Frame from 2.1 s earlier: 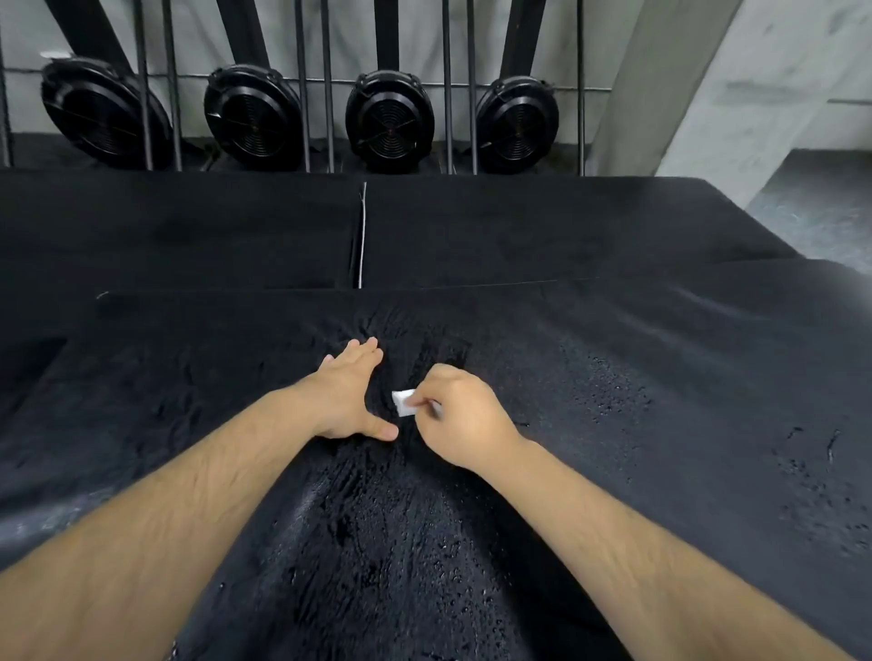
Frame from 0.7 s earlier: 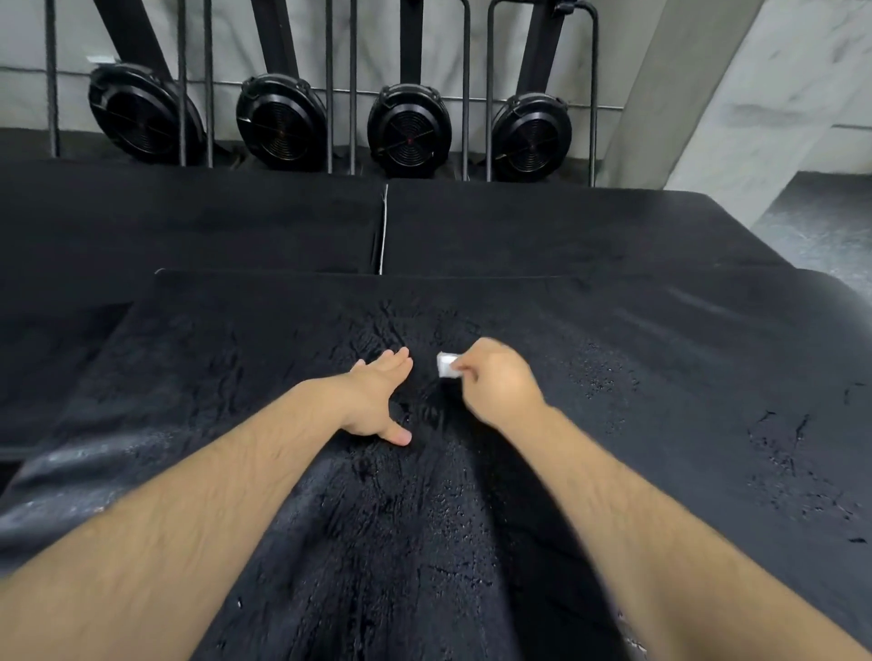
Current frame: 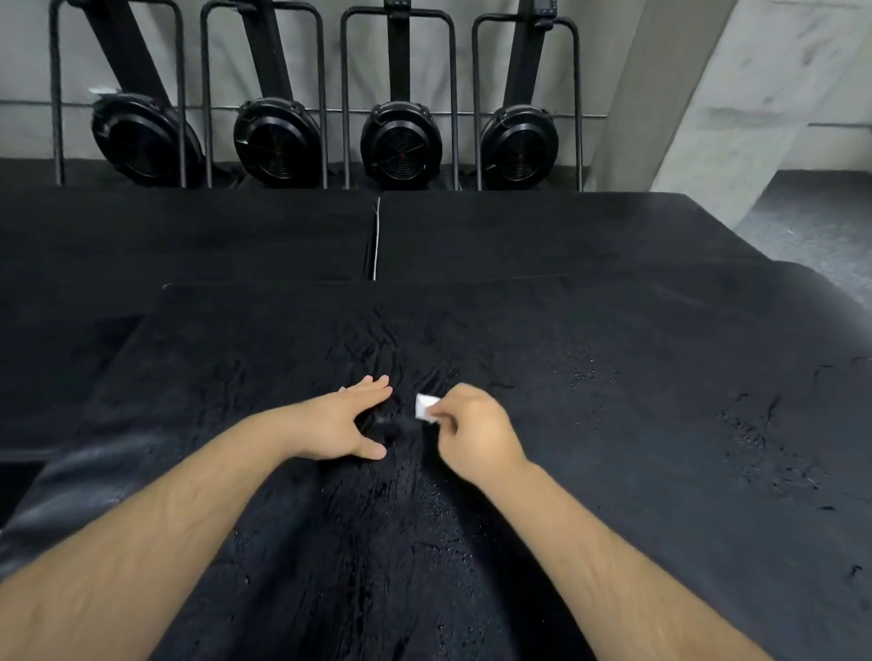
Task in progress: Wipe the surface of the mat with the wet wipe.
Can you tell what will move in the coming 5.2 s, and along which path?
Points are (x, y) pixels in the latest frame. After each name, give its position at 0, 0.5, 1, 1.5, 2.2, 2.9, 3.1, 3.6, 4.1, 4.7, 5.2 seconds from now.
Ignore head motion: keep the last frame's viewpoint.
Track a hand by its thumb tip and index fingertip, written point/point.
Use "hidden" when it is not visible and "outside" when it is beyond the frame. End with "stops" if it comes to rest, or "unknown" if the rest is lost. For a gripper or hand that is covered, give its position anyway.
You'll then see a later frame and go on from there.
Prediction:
white folded wet wipe: (428, 408) (412, 422) (425, 442) (458, 413) (416, 438) (449, 432) (436, 472) (438, 490) (436, 505) (458, 485) (472, 496)
left hand: (383, 454)/(390, 384) (384, 455)/(391, 383) (384, 455)/(392, 385) (416, 471)/(424, 396) (403, 471)/(409, 384) (394, 513)/(404, 429) (393, 513)/(405, 429) (392, 515)/(407, 428) (384, 534)/(402, 474) stops
right hand: (453, 421)/(434, 417) (440, 436)/(427, 439) (396, 489)/(419, 475) (439, 444)/(457, 413) (416, 456)/(403, 446) (438, 463)/(445, 428) (423, 513)/(429, 470) (426, 539)/(431, 483) (410, 559)/(423, 505) (447, 529)/(450, 483) (453, 534)/(460, 500)

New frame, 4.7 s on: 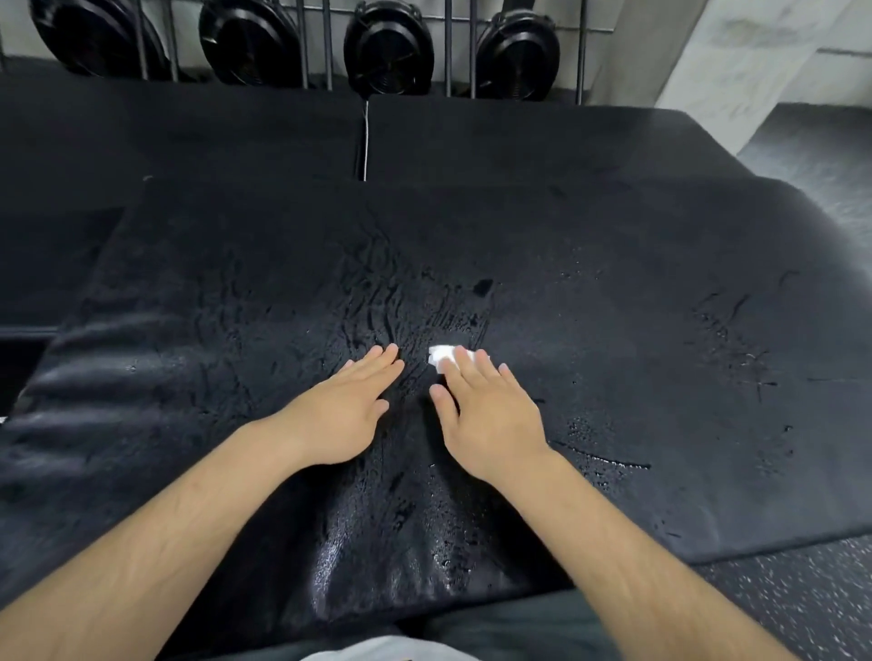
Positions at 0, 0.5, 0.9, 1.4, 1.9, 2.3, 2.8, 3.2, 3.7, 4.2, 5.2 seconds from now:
white folded wet wipe: (448, 357) (462, 366) (419, 376) (399, 454) (428, 436) (439, 459) (448, 430) (424, 457) (407, 525) (453, 552) (502, 556)
left hand: (385, 397)/(401, 350) (383, 398)/(402, 352) (380, 403)/(401, 354) (376, 420)/(395, 367) (375, 421)/(398, 369) (382, 456)/(414, 401) (378, 454)/(412, 404) (380, 461)/(411, 413) (378, 463)/(411, 414) (392, 508)/(424, 449) (461, 599)/(479, 476)
right hand: (439, 388)/(441, 361) (444, 393)/(450, 374) (394, 404)/(402, 381) (375, 486)/(382, 462) (438, 455)/(419, 434) (447, 480)/(426, 463) (463, 449)/(439, 425) (431, 483)/(409, 474) (424, 553)/(406, 546) (475, 576)/(437, 569) (532, 588)/(502, 569)

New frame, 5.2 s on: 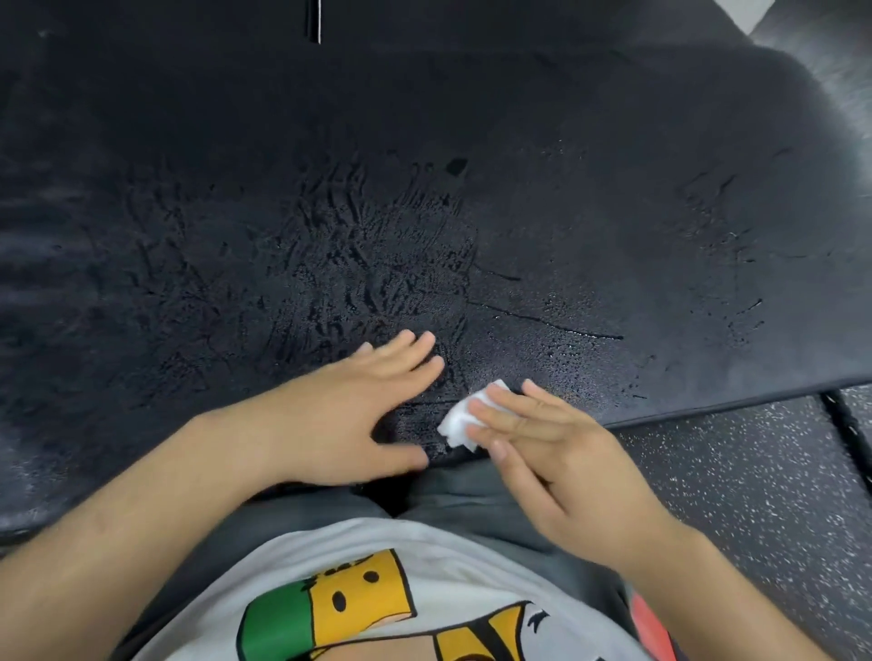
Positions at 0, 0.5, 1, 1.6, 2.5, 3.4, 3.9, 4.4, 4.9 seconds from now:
white folded wet wipe: (470, 416) (458, 373) (264, 337) (300, 400) (332, 371) (299, 335) (343, 350) (337, 302) (314, 324)
left hand: (430, 453)/(448, 345) (385, 414)/(472, 342) (172, 394)/(291, 320) (276, 454)/(312, 376) (303, 461)/(289, 425) (300, 369)/(311, 316) (335, 354)/(335, 261) (332, 357)/(335, 267) (320, 343)/(319, 243)
right hand: (498, 439)/(471, 428) (514, 393)/(467, 367) (357, 330)/(286, 321) (332, 411)/(320, 415) (341, 388)/(332, 394) (321, 346)/(304, 350) (360, 370)/(343, 372) (361, 305)/(344, 308) (335, 325)/(320, 325)

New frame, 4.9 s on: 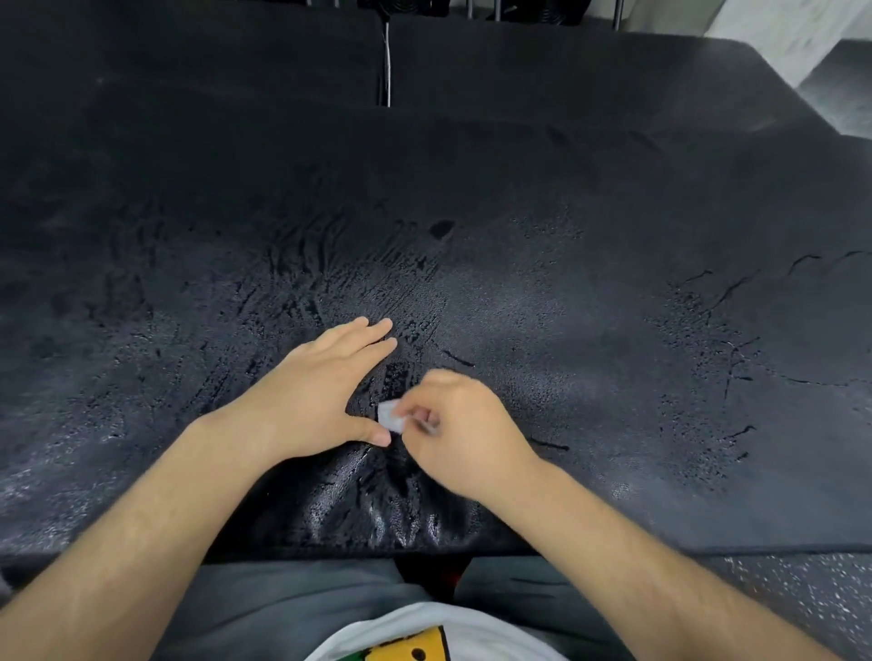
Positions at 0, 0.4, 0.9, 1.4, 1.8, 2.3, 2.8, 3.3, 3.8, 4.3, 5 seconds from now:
white folded wet wipe: (392, 416) (394, 380) (429, 359) (407, 306) (411, 282) (432, 274) (420, 273) (438, 237) (430, 208) (405, 224) (429, 186)
left hand: (397, 436)/(397, 328) (395, 428)/(397, 325) (399, 401)/(393, 285) (398, 400)/(390, 285) (399, 400)/(384, 284) (397, 340)/(384, 245) (397, 338)/(384, 244) (400, 315)/(398, 223) (401, 317)/(375, 206) (399, 315)/(358, 202) (389, 272)/(374, 175)
right hand: (414, 418)/(397, 416) (416, 383)/(398, 379) (451, 358)/(434, 359) (426, 307)/(412, 306) (431, 287)/(418, 282) (452, 303)/(440, 293) (404, 302)/(410, 270) (426, 262)/(433, 231) (411, 233)/(420, 209) (389, 247)/(398, 228) (414, 205)/(421, 185)

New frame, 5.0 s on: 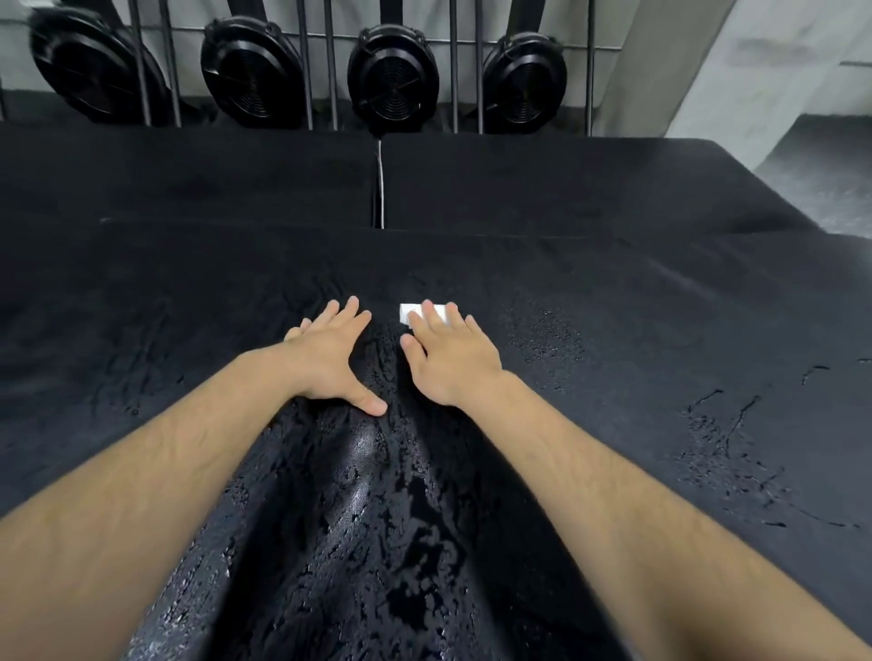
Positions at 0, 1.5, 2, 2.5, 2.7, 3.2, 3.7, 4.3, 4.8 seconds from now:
white folded wet wipe: (424, 313) (426, 312) (405, 292) (396, 289) (395, 295) (423, 266) (403, 266) (412, 243) (459, 252)
left hand: (385, 413)/(368, 306) (387, 394)/(369, 303) (386, 375)/(376, 287) (385, 374)/(375, 286) (386, 372)/(370, 282) (393, 374)/(388, 275) (393, 378)/(384, 272) (389, 378)/(386, 276) (426, 378)/(431, 284)
right hand: (409, 337)/(416, 310) (420, 330)/(421, 308) (390, 311)/(396, 288) (384, 310)/(387, 290) (388, 312)/(388, 291) (418, 285)/(419, 264) (396, 285)/(392, 263) (414, 264)/(406, 243) (455, 268)/(454, 249)

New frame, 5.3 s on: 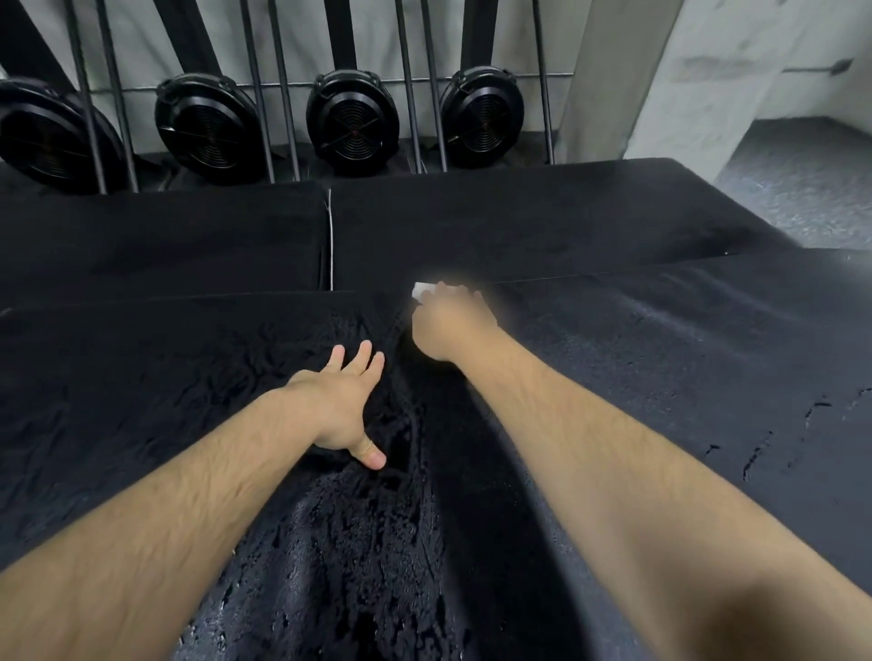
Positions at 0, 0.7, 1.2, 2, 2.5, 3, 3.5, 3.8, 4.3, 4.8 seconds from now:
white folded wet wipe: (428, 292) (405, 362) (439, 341) (439, 388) (440, 454) (437, 439) (420, 466) (430, 552) (463, 502) (458, 521)
left hand: (379, 468)/(381, 351) (378, 466)/(379, 352) (382, 465)/(376, 360) (385, 505)/(388, 391) (385, 552)/(393, 434) (383, 546)/(393, 433) (392, 579)/(394, 474) (395, 583)/(395, 480) (403, 605)/(402, 499) (424, 641)/(405, 505)
right hand: (426, 308)/(431, 293) (393, 392)/(395, 358) (436, 366)/(434, 335) (435, 409)/(431, 382) (440, 484)/(433, 443) (432, 476)/(430, 430) (412, 502)/(407, 454) (428, 601)/(417, 534) (449, 555)/(455, 488) (432, 585)/(441, 511)

